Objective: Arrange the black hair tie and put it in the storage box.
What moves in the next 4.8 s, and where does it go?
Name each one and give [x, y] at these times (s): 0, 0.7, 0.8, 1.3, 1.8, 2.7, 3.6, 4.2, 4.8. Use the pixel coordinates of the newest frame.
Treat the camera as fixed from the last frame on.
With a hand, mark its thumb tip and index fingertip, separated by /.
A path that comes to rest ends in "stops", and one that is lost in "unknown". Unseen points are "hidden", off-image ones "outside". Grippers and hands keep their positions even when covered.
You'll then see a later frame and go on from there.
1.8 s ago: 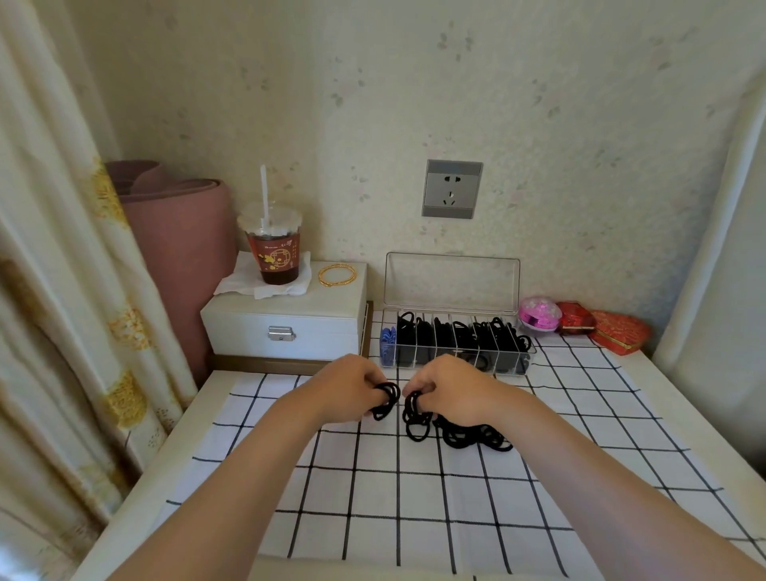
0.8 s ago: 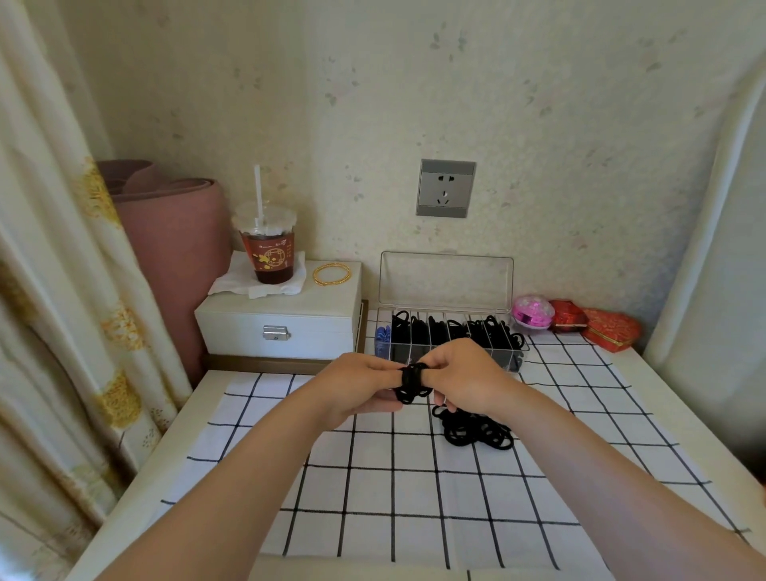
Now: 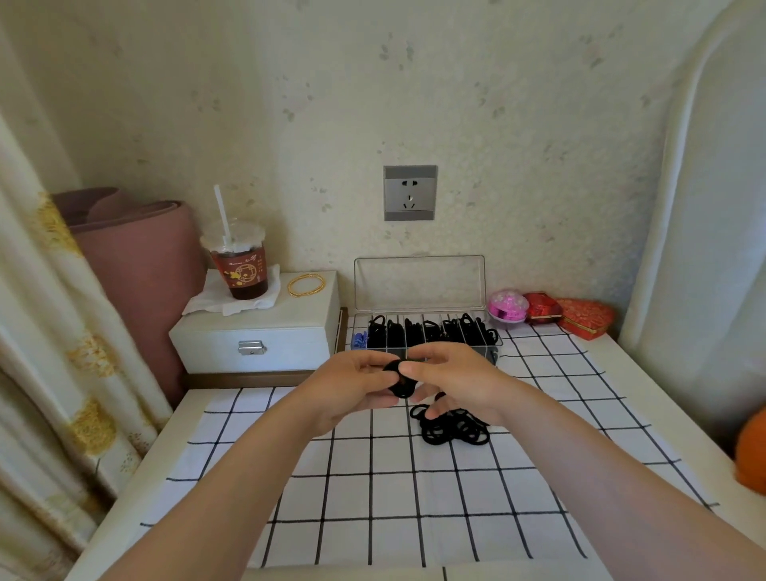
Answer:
bunch of black hair ties: [401, 379] [445, 337] [450, 318] [423, 320] [435, 329] [441, 334] [449, 334] hidden hidden
left hand: [396, 378]/[403, 366] [430, 331]/[433, 333] [418, 319]/[423, 319] [413, 321]/[412, 298] [430, 327]/[430, 312] [432, 332]/[435, 319] [434, 348]/[442, 329] [416, 398]/[430, 394] [444, 382]/[450, 376]
right hand: [400, 369]/[401, 363] [449, 339]/[450, 335] [450, 316]/[453, 315] [426, 316]/[436, 322] [442, 315]/[435, 312] [465, 335]/[443, 327] [470, 334]/[455, 332] [491, 396]/[449, 375] [482, 367]/[464, 366]

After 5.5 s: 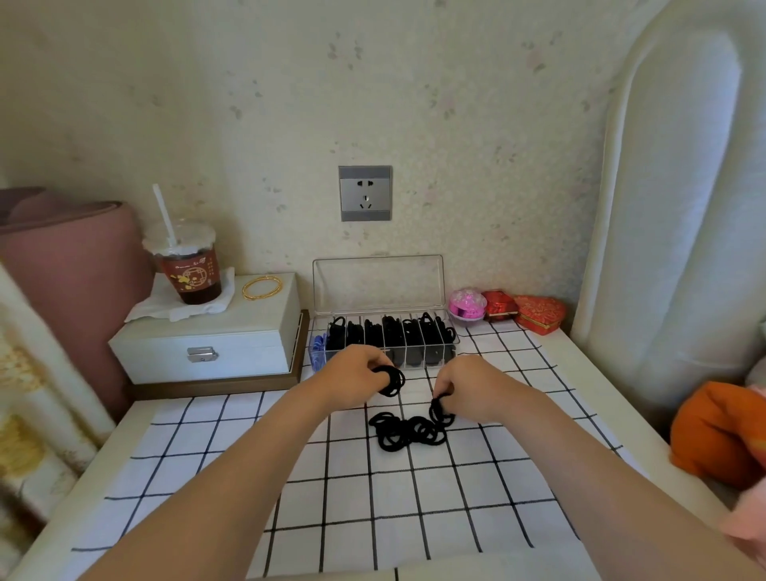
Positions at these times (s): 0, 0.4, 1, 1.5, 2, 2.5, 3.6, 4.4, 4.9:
bunch of black hair ties: [393, 382] [400, 384] [390, 390] [394, 372] [391, 367] [390, 370] [402, 325] [406, 330] [407, 331]
left hand: [391, 374]/[398, 373] [381, 382]/[387, 382] [376, 379]/[388, 373] [400, 370]/[404, 371] [390, 367]/[400, 361] [391, 366]/[397, 355] [388, 318]/[395, 298] [397, 326]/[399, 305] [402, 330]/[409, 315]
right hand: [443, 398]/[436, 403] [421, 367]/[408, 367] [405, 390]/[403, 395] [397, 362]/[390, 367] [396, 366]/[391, 364] [393, 365]/[387, 373] [411, 317]/[409, 322] [426, 334]/[418, 346] [420, 329]/[421, 351]

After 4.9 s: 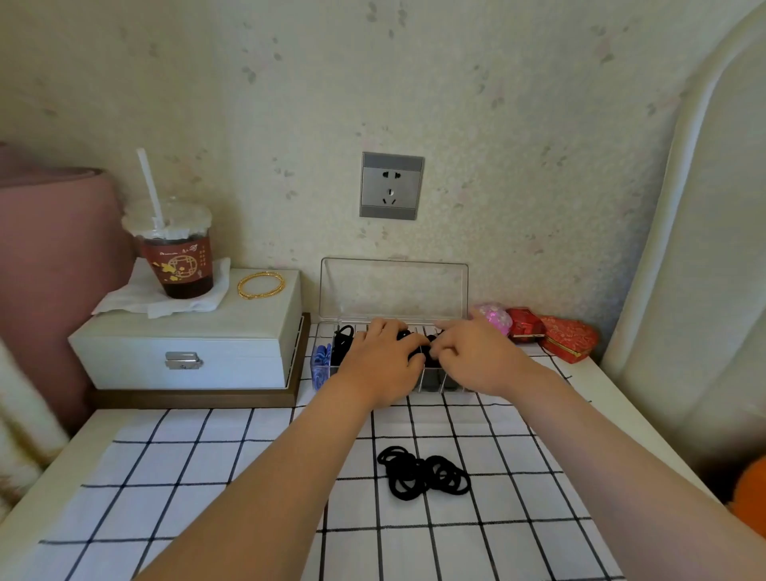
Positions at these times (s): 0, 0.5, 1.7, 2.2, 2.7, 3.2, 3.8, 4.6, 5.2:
bunch of black hair ties: [423, 473] [423, 473] [422, 474] [419, 463] [419, 424] [424, 478] [396, 451] [398, 418] [400, 418]
left hand: [421, 348]/[428, 331] [408, 344]/[417, 326] [406, 447]/[418, 438] [393, 425]/[403, 420] [399, 409]/[411, 405] [398, 467]/[415, 466] [364, 424]/[389, 429] [392, 421]/[404, 413] [398, 422]/[419, 407]
right hand: [443, 349]/[441, 374] [435, 361]/[425, 368] [436, 466]/[431, 464] [439, 452]/[439, 459] [439, 418]/[423, 419] [453, 462]/[438, 463] [425, 453]/[405, 448] [412, 411]/[398, 418] [406, 415]/[400, 415]

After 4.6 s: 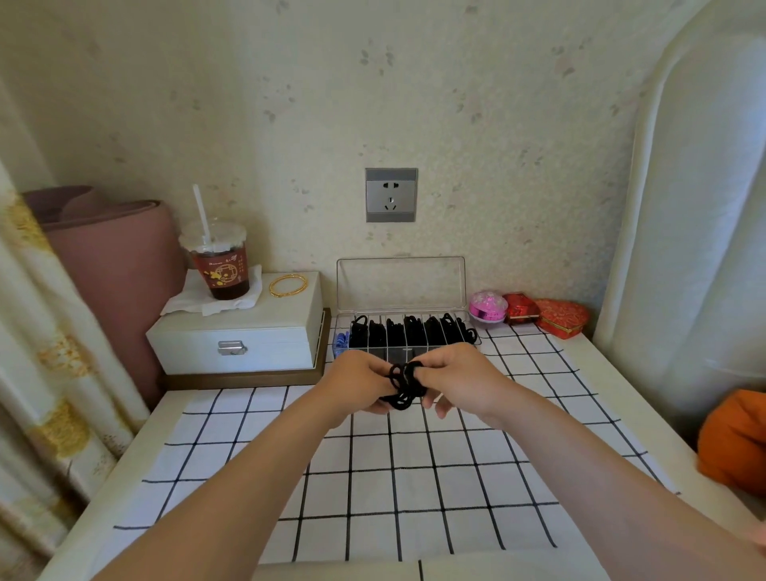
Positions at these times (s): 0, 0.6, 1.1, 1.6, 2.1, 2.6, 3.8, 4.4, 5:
clear plastic storage box with hinged lid: [406, 335] [406, 335] [406, 335] [406, 335] [394, 343] [397, 365] [406, 370] stops
bunch of black hair ties: [405, 385] [407, 384] [397, 378] [393, 380] [406, 355] [412, 340] [387, 355] [402, 349] [399, 352]
left hand: [399, 387]/[409, 379] [404, 385]/[421, 374] [394, 373]/[391, 359] [379, 362]/[390, 365] [353, 354]/[365, 344] [367, 364]/[374, 372] [372, 337]/[385, 322] [392, 372]/[389, 323] [400, 354]/[394, 365]
right hand: [415, 376]/[404, 382] [410, 381]/[406, 381] [400, 370]/[394, 377] [390, 373]/[389, 376] [403, 352]/[399, 347] [410, 338]/[411, 335] [397, 359]/[399, 364] [426, 332]/[404, 311] [406, 358]/[403, 368]

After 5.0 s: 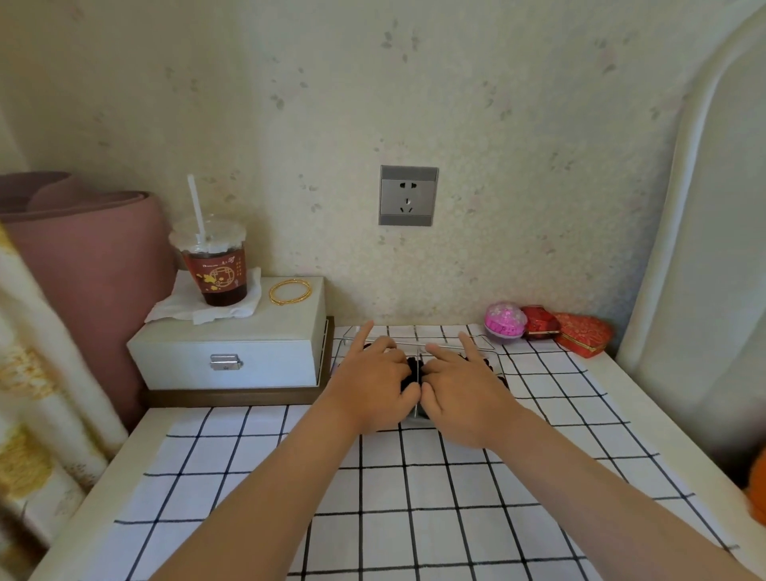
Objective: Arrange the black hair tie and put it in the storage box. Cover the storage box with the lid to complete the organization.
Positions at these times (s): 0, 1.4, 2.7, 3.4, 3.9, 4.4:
clear plastic storage box with hinged lid: [416, 391] [416, 391] [426, 382] [423, 386] [421, 382] [416, 340]
left hand: [417, 375]/[407, 385] [427, 369]/[420, 364] [383, 320]/[394, 295] [393, 394]/[393, 338] [378, 389]/[390, 347] [373, 344]/[385, 319]
right hand: [425, 380]/[416, 388] [436, 366]/[441, 354] [496, 334]/[486, 326] [468, 401]/[460, 343] [471, 393]/[486, 334] [474, 345]/[477, 315]

